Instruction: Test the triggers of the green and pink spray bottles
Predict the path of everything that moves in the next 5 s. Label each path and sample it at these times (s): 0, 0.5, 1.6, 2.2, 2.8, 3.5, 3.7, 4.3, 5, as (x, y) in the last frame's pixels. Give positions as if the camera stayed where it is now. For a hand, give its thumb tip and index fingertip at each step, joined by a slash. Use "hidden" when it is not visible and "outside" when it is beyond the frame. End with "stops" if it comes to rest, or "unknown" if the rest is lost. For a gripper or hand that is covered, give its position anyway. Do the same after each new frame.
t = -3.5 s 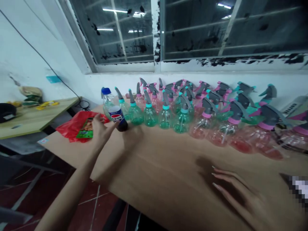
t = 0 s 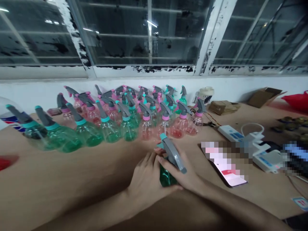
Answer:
green spray bottle: (168, 169) hidden (166, 156) (166, 157) stops
left hand: (181, 189)/(168, 158) (146, 170)/(148, 158) (146, 169)/(147, 155) (146, 170)/(148, 159) stops

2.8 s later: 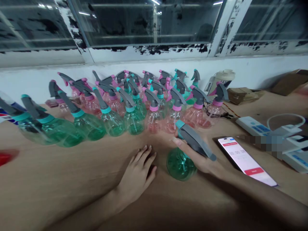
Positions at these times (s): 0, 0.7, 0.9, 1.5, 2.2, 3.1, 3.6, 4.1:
green spray bottle: (181, 159) (181, 160) (182, 160) (181, 162) (185, 162) (164, 186) (131, 205) hidden
left hand: (154, 167)/(156, 155) (154, 166)/(156, 154) (154, 167)/(156, 155) (154, 167)/(156, 154) (155, 166)/(157, 154) (153, 168)/(156, 154) (154, 194)/(147, 161) (95, 198)/(77, 171)
right hand: (175, 140)/(181, 145) (175, 141)/(174, 145) (176, 140)/(176, 142) (175, 142)/(173, 145) (175, 141)/(177, 144) (161, 160)/(161, 143) (139, 166)/(134, 148) (53, 223)/(59, 150)

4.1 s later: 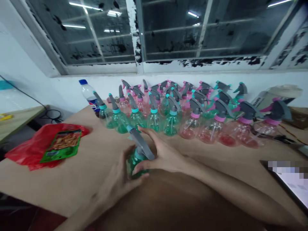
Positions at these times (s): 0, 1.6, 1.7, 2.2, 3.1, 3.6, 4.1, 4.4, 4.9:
green spray bottle: (138, 160) (85, 117) (85, 117) (92, 115) (102, 114) stops
green spray bottle: (106, 116) (95, 135) (109, 143) (167, 159) (208, 175) (228, 189) (217, 183) (219, 176) (220, 173)
left hand: (145, 171)/(138, 147) (89, 120)/(84, 115) unknown
right hand: (136, 171)/(137, 128) (78, 97)/(87, 104) (91, 110)/(98, 113) (164, 134)/(164, 131) (228, 161)/(224, 148) (243, 187)/(241, 150) (227, 166)/(223, 152) (220, 159)/(212, 147) (220, 152)/(215, 144)

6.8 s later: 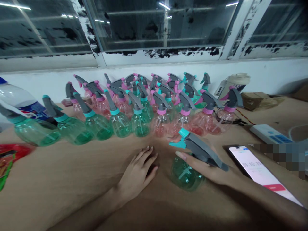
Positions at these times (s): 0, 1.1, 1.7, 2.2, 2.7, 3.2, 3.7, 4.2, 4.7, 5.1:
green spray bottle: (187, 168) (190, 168) (191, 170) (190, 169) (191, 170) (189, 170) (189, 170) (189, 171) (188, 172) (184, 175)
left hand: (155, 168)/(157, 155) (155, 167)/(158, 155) (156, 167)/(158, 155) (156, 167)/(158, 155) (156, 167)/(158, 155) (156, 167)/(158, 155) (156, 168)/(158, 155) (156, 167)/(158, 155) (155, 167)/(158, 155) (161, 182)/(164, 165)
right hand: (179, 153)/(173, 146) (181, 152)/(175, 147) (181, 152)/(178, 149) (183, 153)/(175, 144) (181, 153)/(180, 153) (180, 154)/(174, 145) (180, 152)/(181, 154) (180, 154)/(173, 143) (178, 160)/(178, 150) (176, 162)/(174, 151)

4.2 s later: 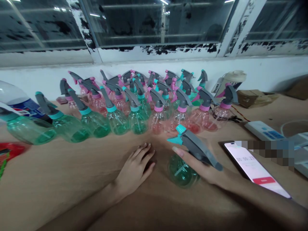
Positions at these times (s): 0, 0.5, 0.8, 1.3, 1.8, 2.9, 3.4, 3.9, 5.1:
green spray bottle: (184, 166) (183, 167) (179, 172) (143, 192) outside outside (9, 146) (6, 142) outside
green spray bottle: (69, 126) (69, 126) (69, 126) (69, 126) (69, 126) (69, 126) (69, 126) (69, 126) (78, 125)
left hand: (153, 164)/(155, 151) (152, 163)/(156, 152) (158, 177)/(161, 161) (157, 205)/(147, 163) (125, 204)/(108, 173) (44, 152)/(32, 143) (49, 144)/(38, 134) (47, 141)/(31, 132) (86, 120)/(72, 126)
right hand: (176, 150)/(169, 139) (174, 155)/(174, 145) (172, 157)/(170, 147) (136, 166)/(136, 160) (60, 206)/(77, 157) (100, 185)/(104, 170) (110, 178)/(113, 168) (115, 175)/(115, 168) (131, 140)/(136, 133)

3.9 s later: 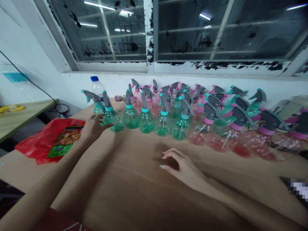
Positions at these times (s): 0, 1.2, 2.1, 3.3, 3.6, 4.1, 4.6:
green spray bottle: (113, 119) (121, 111) stops
green spray bottle: (131, 116) (135, 117) (131, 137) (164, 161) (179, 165) (226, 181) (237, 172)
left hand: (113, 124)/(105, 115) (141, 114)/(128, 117) (135, 137)/(124, 131) (122, 126)/(114, 122) (157, 157)/(157, 147) (229, 205)/(215, 165) (202, 172)/(204, 156)
right hand: (164, 166)/(164, 160) (177, 140)/(179, 135) (170, 151)/(171, 139) (156, 158)/(171, 128) (172, 158)/(170, 134) (224, 167)/(217, 150) (222, 159)/(217, 147)

